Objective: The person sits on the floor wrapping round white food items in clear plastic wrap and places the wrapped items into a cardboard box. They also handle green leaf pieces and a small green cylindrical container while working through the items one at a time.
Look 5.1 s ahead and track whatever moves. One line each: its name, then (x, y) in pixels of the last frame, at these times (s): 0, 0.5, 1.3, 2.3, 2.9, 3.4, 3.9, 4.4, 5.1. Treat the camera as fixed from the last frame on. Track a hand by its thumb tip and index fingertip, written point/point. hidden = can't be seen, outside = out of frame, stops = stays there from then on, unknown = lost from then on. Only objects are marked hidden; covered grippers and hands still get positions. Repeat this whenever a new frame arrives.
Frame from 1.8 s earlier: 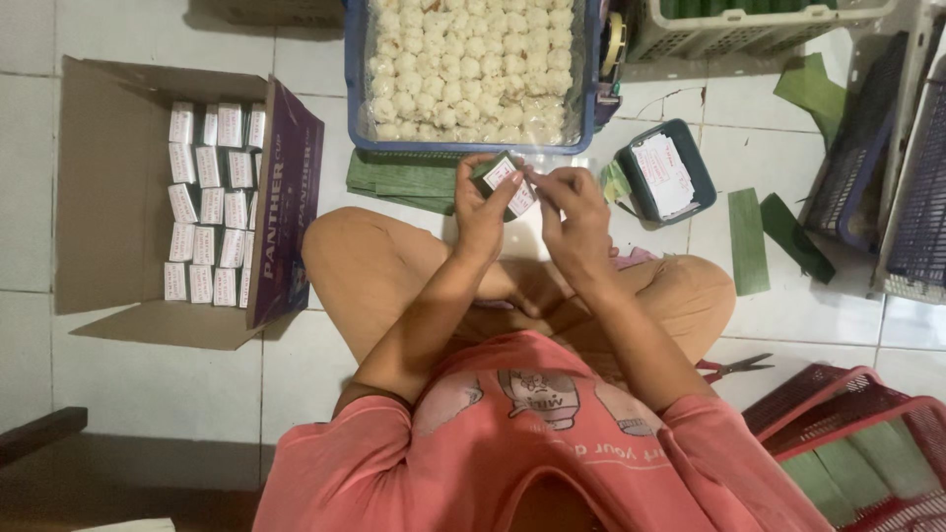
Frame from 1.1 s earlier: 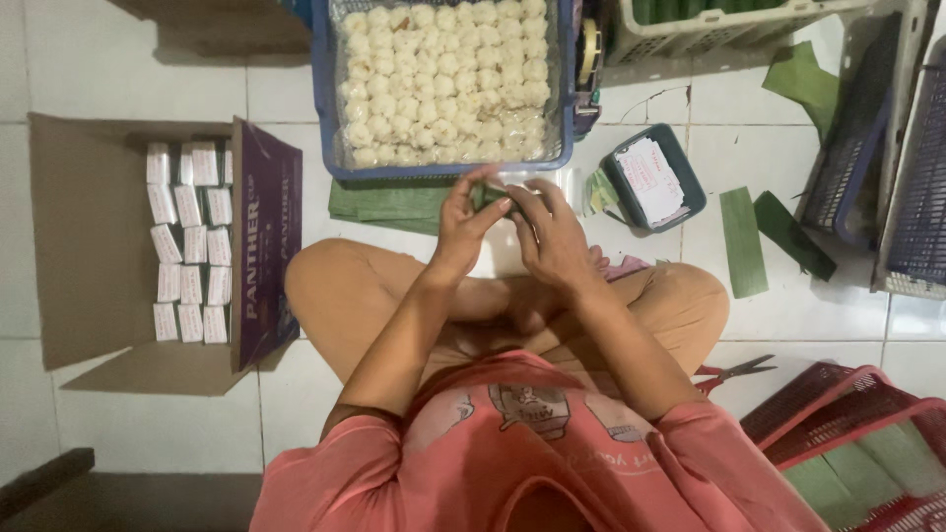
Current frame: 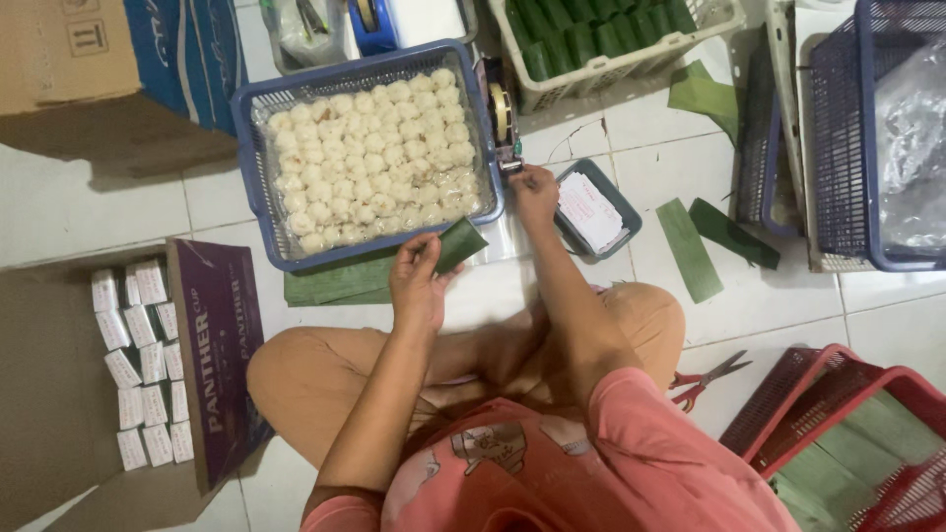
labeled green leaf packet: (457, 244) (437, 222) (424, 295) (130, 251) (119, 245) (97, 259) stops
translucent plastic sheet: (489, 290) (489, 290) (489, 290) (489, 290) (489, 290) (489, 290) (441, 281) (421, 285) (385, 146)
left hand: (431, 241)/(428, 236) (438, 249)/(436, 239) (417, 312)/(410, 294) (149, 251)/(121, 255) (155, 222)/(127, 229) (425, 264)/(406, 266) (409, 262)/(404, 257) (405, 275)/(402, 273) (394, 182)/(397, 174)
right hand: (512, 168)/(514, 163) (499, 181)/(496, 171) (433, 293)/(421, 273) (374, 308)/(347, 262) (417, 306)/(400, 274) (471, 281)/(482, 268) (467, 269)/(472, 260) (457, 277)/(451, 270) (445, 272)/(443, 262)

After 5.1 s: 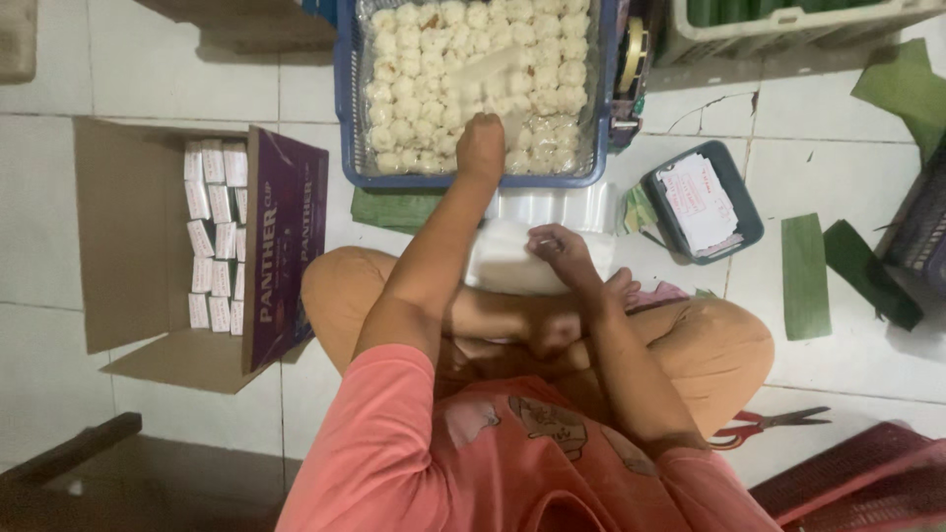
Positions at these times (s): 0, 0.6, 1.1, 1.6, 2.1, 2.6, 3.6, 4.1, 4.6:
translucent plastic sheet: (492, 89) (498, 75) (531, 175) (437, 251) (426, 245) (457, 243) (471, 237) (536, 253) (437, 326)
white rice ball: hidden hidden (550, 183) (501, 195) (473, 209) (499, 204) (527, 221) (584, 225) (495, 239)
green banana leaf wrapper: (395, 208) (395, 208) (395, 208) (395, 208) (395, 208) (395, 208) (395, 208) (415, 209) (452, 273)
left hand: (491, 128)/(496, 121) (501, 146)/(499, 125) (542, 182)/(541, 157) (448, 186)/(480, 152) (441, 191)/(484, 171) (514, 210)/(522, 181) (416, 191)/(373, 177) (390, 181)/(385, 180) (447, 186)/(490, 203)
right hand: (525, 240)/(524, 229) (519, 241)/(519, 230) (546, 203)/(563, 168) (497, 220)/(516, 193) (483, 219)/(491, 199) (499, 232)/(519, 191) (534, 230)/(531, 211) (574, 227)/(581, 212) (504, 244)/(514, 220)

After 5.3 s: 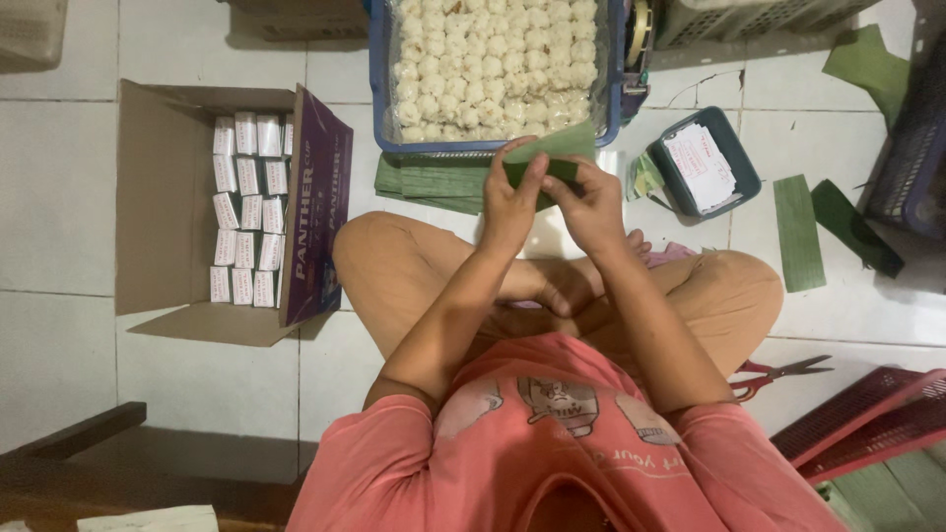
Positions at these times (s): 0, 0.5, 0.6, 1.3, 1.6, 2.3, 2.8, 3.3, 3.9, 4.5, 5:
green banana leaf wrapper: (548, 157) (544, 145) (542, 153) (539, 148) (538, 155) (576, 187) (577, 143) (573, 165) (551, 157) (538, 190) (502, 174)
clear plastic wrap: (595, 174) (595, 174) (595, 174) (595, 174) (595, 174) (595, 174) (529, 187) (530, 184) (544, 173) (515, 214) (478, 221)
left hand: (542, 163)/(531, 146) (527, 179)/(527, 134) (528, 178)/(528, 139) (517, 186)/(542, 153) (540, 180)/(527, 141) (531, 187)/(512, 172) (508, 165)/(505, 165) (473, 169)/(463, 172) (539, 178)/(536, 149) (528, 200)/(521, 191) (484, 211)/(481, 194)
right hand: (543, 180)/(543, 163) (538, 185)/(546, 154) (540, 183)/(545, 156) (534, 196)/(551, 169) (550, 186)/(555, 166) (568, 206)/(570, 188) (559, 165)/(576, 154) (570, 168)/(585, 160) (562, 178)/(569, 167) (527, 195)/(524, 192) (506, 34)/(504, 19)

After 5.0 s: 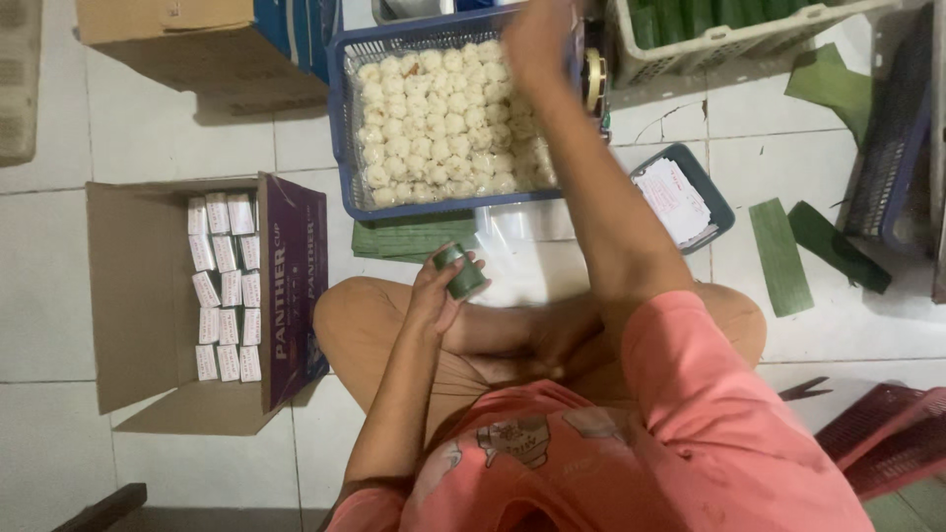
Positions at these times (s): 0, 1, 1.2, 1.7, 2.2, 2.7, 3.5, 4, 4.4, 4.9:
green banana leaf wrapper: (458, 269) (512, 259) (506, 253) (474, 235) (457, 245) (444, 241) (519, 234) (521, 220) (497, 227) (473, 251)
clear plastic wrap: (458, 269) (556, 310) (557, 319) (451, 329) (294, 436) (164, 510) (513, 242) (518, 202) hidden (169, 445)
white label with red print: hidden (665, 183) (664, 185) (617, 203) (489, 227) (461, 233) hidden hidden hidden hidden
left hand: (461, 264)/(457, 245) (515, 250)/(506, 228) (508, 244)/(499, 221) (490, 226)/(469, 196) (474, 240)/(450, 199) (474, 227)/(448, 201) (505, 227)/(502, 221) (518, 237)/(511, 224) (500, 242)/(496, 239) (480, 261)/(465, 246)
right hand: (463, 91)/(461, 75) (664, 182)/(669, 173) (671, 176)/(672, 168) (631, 201)/(626, 191) (503, 224)/(505, 211) (477, 266)/(476, 215) (600, 122)/(598, 121) (596, 149)/(600, 145) (572, 184)/(563, 183) (497, 245)/(495, 219)

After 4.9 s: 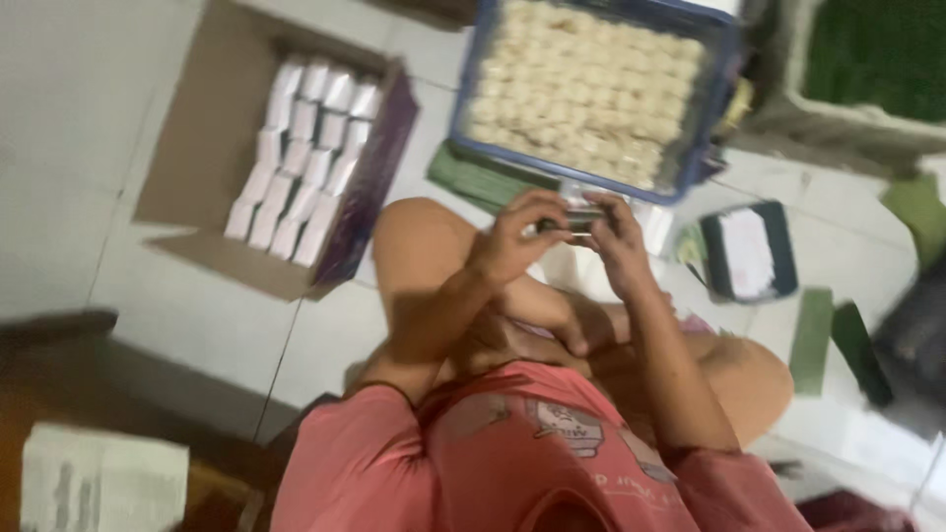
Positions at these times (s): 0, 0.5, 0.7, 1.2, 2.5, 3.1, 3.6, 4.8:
green banana leaf wrapper: (576, 219) (377, 112) (297, 75) (316, 70) (301, 70) stops
clear plastic wrap: (576, 219) (377, 112) (296, 75) (316, 70) hidden hidden hidden hidden
white label with red print: hidden (380, 111) (296, 75) (316, 70) (301, 70) stops
translucent plastic sheet: (597, 267) (597, 267) (597, 267) (597, 267) (597, 267) (583, 271) (587, 264) (456, 90)
left hand: (568, 232)/(563, 213) (389, 125)/(363, 109) (318, 79)/(288, 77) (346, 79)/(308, 70) (591, 253)/(588, 234) (596, 277)/(616, 240) (608, 284)/(628, 230) (476, 102)/(476, 80)
right hand: (585, 226)/(590, 201) (432, 186)/(442, 121) (379, 231)/(366, 178) (395, 248)/(387, 201) (584, 257)/(603, 237) (603, 247)/(610, 236) (601, 258)/(600, 251) (601, 248)/(608, 216)

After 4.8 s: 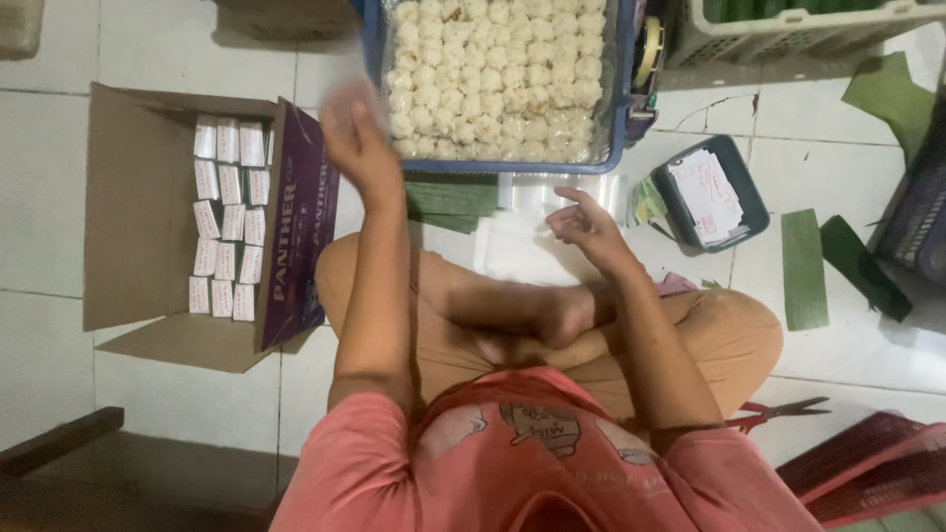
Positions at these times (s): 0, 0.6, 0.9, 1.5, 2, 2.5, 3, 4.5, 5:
translucent plastic sheet: (355, 112) (441, 129) (448, 123) (544, 136) (555, 161) (529, 159) (518, 181) (498, 238) (606, 218)
white rice ball: hidden hidden hidden (563, 159) (529, 174) (509, 166) (509, 199) (506, 244) (611, 220)
green banana leaf strip: (451, 199) (451, 199) (451, 199) (451, 199) (451, 199) (451, 199) (451, 199) (451, 199) (427, 197)
left hand: (382, 117)/(375, 96) (487, 121)/(487, 122) (500, 140)/(491, 130) (533, 169)/(527, 159) (529, 175)/(538, 139) (528, 183)/(513, 138) (527, 205)/(508, 147) (432, 184)/(400, 169) (422, 186)/(415, 169)
right hand: (554, 227)/(555, 191) (527, 243)/(528, 218) (528, 238)/(527, 216) (551, 178)/(574, 144) (539, 209)/(552, 179) (541, 193)/(529, 173) (517, 228)/(538, 186) (508, 243)/(507, 223) (590, 221)/(601, 202)

